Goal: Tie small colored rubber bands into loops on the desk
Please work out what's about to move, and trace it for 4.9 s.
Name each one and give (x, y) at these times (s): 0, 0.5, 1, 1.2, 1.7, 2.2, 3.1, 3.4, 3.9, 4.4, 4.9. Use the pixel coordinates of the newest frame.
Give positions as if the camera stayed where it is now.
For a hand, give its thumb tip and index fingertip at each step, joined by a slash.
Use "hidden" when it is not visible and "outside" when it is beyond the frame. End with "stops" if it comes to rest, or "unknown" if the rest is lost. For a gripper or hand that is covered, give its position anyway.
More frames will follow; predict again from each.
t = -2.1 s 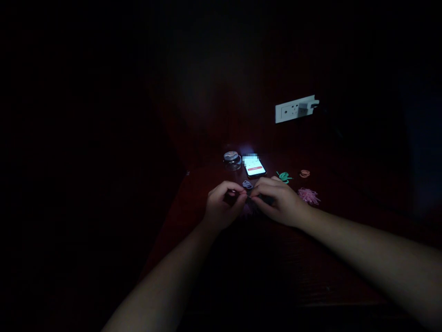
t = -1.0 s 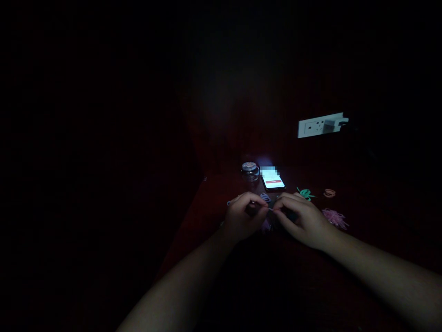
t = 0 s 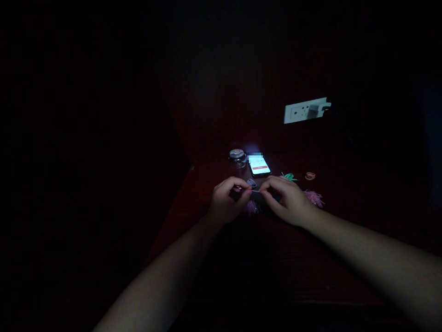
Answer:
small pink rubber band: (256, 191) (256, 190) (257, 192) (257, 193) (255, 192) (261, 187) (312, 189) (311, 192) hidden hidden hidden
left hand: (250, 191)/(249, 189) (249, 190)/(249, 186) (254, 194)/(253, 193) (253, 194)/(252, 194) (255, 198)/(254, 192) (250, 193)/(250, 193) (239, 192)/(237, 192) (238, 191)/(237, 190) (231, 184)/(230, 184) (206, 180)/(201, 176) (207, 169)/(198, 169)
right hand: (263, 192)/(262, 195) (264, 192)/(263, 195) (263, 194)/(263, 197) (263, 193)/(262, 196) (263, 193)/(262, 196) (271, 184)/(271, 189) (321, 191)/(319, 192) (320, 194)/(318, 197) (318, 195)/(318, 197) (316, 189)/(314, 187) (319, 185)/(318, 187)

